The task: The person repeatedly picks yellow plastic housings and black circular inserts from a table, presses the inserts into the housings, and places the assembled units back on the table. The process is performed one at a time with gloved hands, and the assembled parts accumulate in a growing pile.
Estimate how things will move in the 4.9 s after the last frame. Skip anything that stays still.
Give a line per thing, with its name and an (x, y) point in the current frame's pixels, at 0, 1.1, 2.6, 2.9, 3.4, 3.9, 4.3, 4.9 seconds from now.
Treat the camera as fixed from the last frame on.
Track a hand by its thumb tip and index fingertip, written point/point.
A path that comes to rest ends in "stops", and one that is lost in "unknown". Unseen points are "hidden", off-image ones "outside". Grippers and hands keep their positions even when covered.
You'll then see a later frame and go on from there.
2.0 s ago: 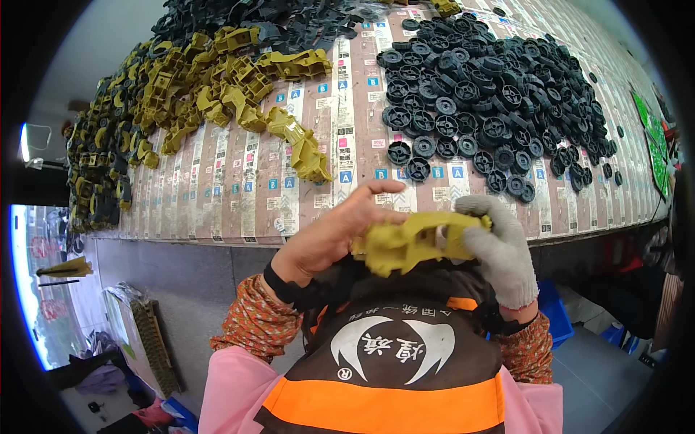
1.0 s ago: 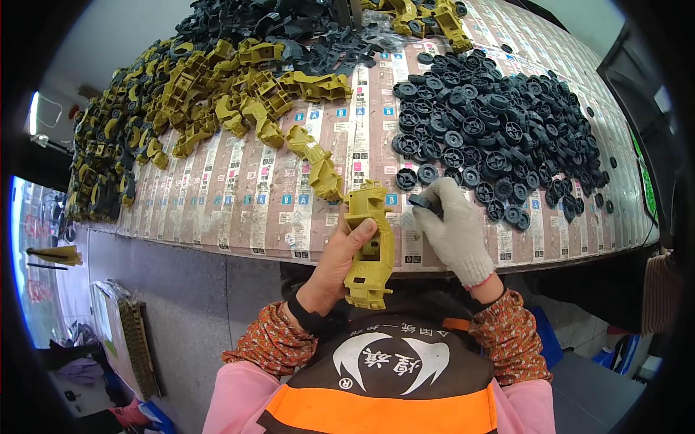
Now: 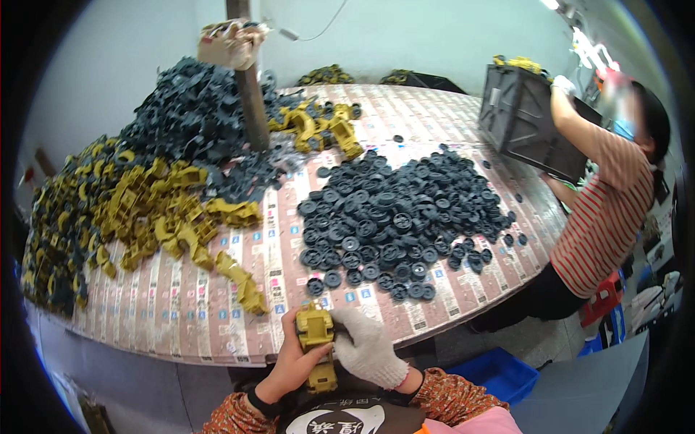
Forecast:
yellow plastic housing: (317, 345) (302, 336) (301, 325) (308, 323) (314, 284) (327, 219) (324, 108) hidden
black wheel insert: hidden (318, 305) (303, 292) (296, 285) (283, 273) (299, 204) hidden hidden
black wheel insert: (428, 292) (439, 284) (343, 345) (344, 323) (345, 285) (347, 248) hidden hidden
left hand: (329, 346)/(305, 309) (296, 316)/(312, 315) (306, 311)/(280, 289) (328, 329)/(272, 288) (314, 306)/(283, 267) (243, 311)/(240, 295) (226, 319)/(223, 306) (251, 275)/(222, 264)
right hand: (340, 332)/(331, 314) (440, 289)/(440, 274) (349, 353)/(339, 328) (347, 367)/(337, 328) (323, 330)/(330, 297) (352, 224)/(335, 233) (338, 99)/(337, 101) (344, 266)/(338, 255)

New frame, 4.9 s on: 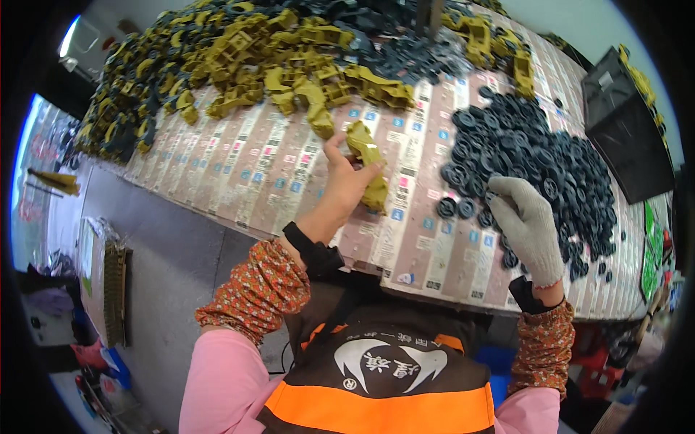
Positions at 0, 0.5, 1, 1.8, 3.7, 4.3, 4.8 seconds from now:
yellow plastic housing: (369, 165) (356, 167) (373, 154) (408, 168) (427, 281) (439, 279) (441, 295)
left hand: (378, 162)/(344, 136) (349, 152)/(342, 132) (379, 141)/(376, 128) (387, 165)/(384, 149) (429, 258)/(435, 248) (449, 280)/(440, 241) (447, 305)/(443, 266)
right hand: (497, 205)/(494, 189) (432, 203)/(436, 196) (429, 247)/(436, 237) (426, 256)/(433, 246) (476, 261)/(477, 242) (468, 274)/(475, 248) (475, 295)/(475, 277)

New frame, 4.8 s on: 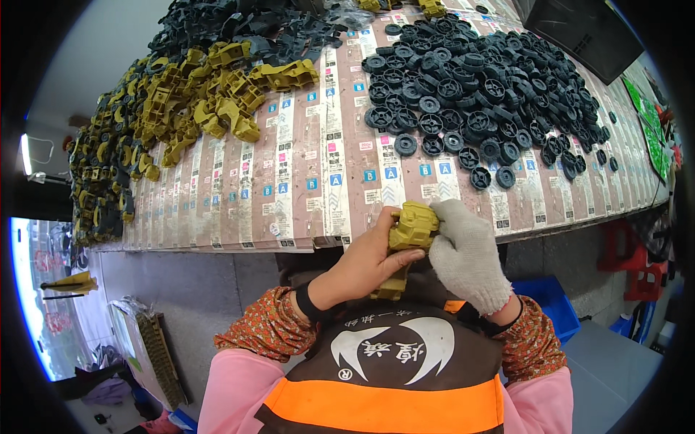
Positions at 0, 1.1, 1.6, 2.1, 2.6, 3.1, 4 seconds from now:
yellow plastic housing: (405, 245) (369, 206) (374, 209) (397, 225) (429, 202) (378, 223) (400, 240)
black wheel insert: (480, 178) (412, 223) hidden hidden hidden hidden hidden
black wheel insert: (505, 177) (505, 177) (505, 177) (505, 177) (505, 177) (505, 177) (432, 208)
left hand: (419, 253)/(403, 215) (373, 190)/(374, 176) (387, 203)/(364, 177) (407, 230)/(395, 190) (360, 212)/(379, 172) (377, 190)/(378, 174) (416, 230)/(391, 182)
right hand: (442, 232)/(434, 213) (418, 232)/(418, 211) (414, 257)/(407, 228) (441, 229)/(438, 206) (453, 228)/(454, 207) (501, 179)/(516, 171) (436, 226)/(436, 191)

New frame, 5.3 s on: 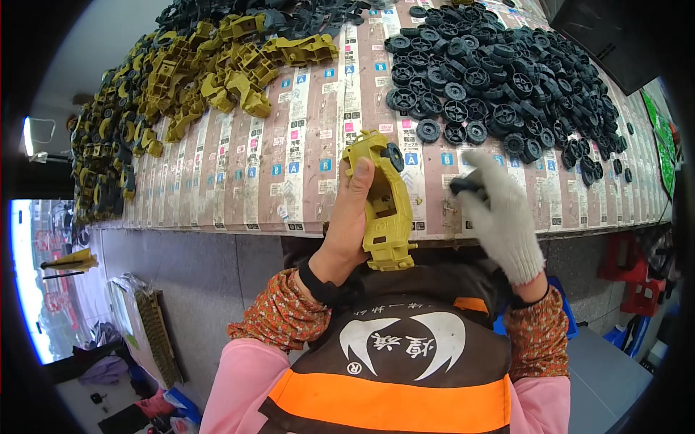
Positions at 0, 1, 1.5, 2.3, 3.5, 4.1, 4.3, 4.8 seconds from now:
yellow plastic housing: (381, 203) (383, 201) (411, 84) hidden hidden hidden hidden hidden
yellow plastic housing: hidden (150, 143) (150, 143) (150, 143) (150, 143) (150, 143) (150, 143) (167, 125)
bunch of yellow housings: (215, 74) (215, 74) (215, 74) (230, 68) (236, 75) (264, 108) (265, 110) (256, 108)
black wheel insert: (394, 157) (382, 93) (375, 62) hidden hidden hidden hidden hidden
black wheel insert: (465, 187) (435, 159) (418, 143) hidden hidden hidden hidden hidden
left hand: (354, 158)/(390, 165) (405, 210)/(340, 153) (373, 137)/(331, 98) (186, 87)/(165, 93) (182, 81)/(183, 80) (227, 130)/(215, 95) (180, 111)/(189, 101) (175, 132)/(165, 137)
right hand: (468, 195)/(469, 164) (427, 259)/(419, 220) (427, 134)/(428, 124) (386, 67)/(378, 38) (274, 88)/(277, 47) (349, 118)/(338, 62) (368, 114)/(356, 58) (367, 138)/(339, 95)

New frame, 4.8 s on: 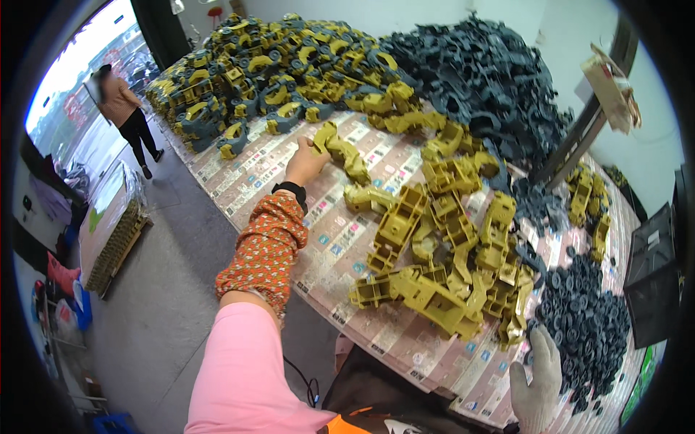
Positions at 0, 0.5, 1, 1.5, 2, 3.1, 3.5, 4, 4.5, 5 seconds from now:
yellow plastic housing: (324, 139) (334, 161) (418, 294) (477, 383) (480, 403) (479, 415) (474, 395) (476, 380) (486, 383) (486, 383)
black wheel insert: hidden (529, 352) (529, 352) (523, 370) (516, 383) (509, 372) (506, 368) (501, 343) (511, 350) (511, 350)
black wheel insert: hidden hidden hidden hidden (545, 378) (545, 378) (539, 374) (514, 397) (497, 408) (494, 406)
left hand: (327, 154)/(309, 145) (330, 167)/(333, 156) (384, 296)/(443, 279) (491, 383)/(490, 364) (499, 403)/(492, 389) (479, 426)/(485, 395) (500, 388)/(494, 376) (497, 374)/(492, 369) (506, 382)/(501, 368) (503, 385)/(501, 369)
right hand: (525, 360)/(537, 329) (530, 374)/(537, 364) (547, 342)/(548, 332) (529, 379)/(534, 373) (517, 396)/(525, 380) (513, 419)/(512, 405) (549, 372)/(551, 366) (510, 404)/(517, 396) (494, 416)/(504, 400) (491, 416)/(501, 399)

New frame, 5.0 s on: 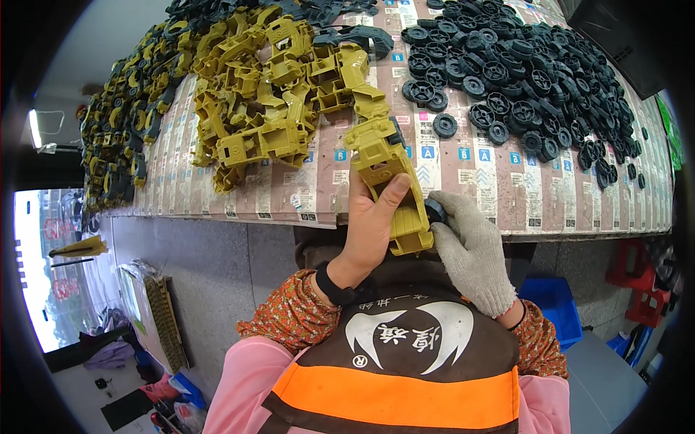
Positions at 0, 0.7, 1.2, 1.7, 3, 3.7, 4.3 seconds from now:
yellow plastic housing: (391, 187) (403, 198) (393, 192) (415, 215) (393, 165) (424, 163) (412, 198)
black wheel insert: (444, 126) (444, 126) (441, 128) (461, 148) (438, 202) (435, 226) (432, 249)
left hand: (400, 177)/(393, 160) (421, 205)/(399, 168) (399, 194)/(383, 157) (367, 163)/(411, 162) (392, 178)/(382, 147) (433, 169)/(424, 143) (414, 168)/(413, 150)
right hand: (438, 227)/(437, 198) (439, 252)/(432, 226) (442, 134)/(453, 123) (456, 151)/(457, 134) (445, 227)/(442, 188) (503, 150)/(503, 137) (492, 147)/(498, 132)

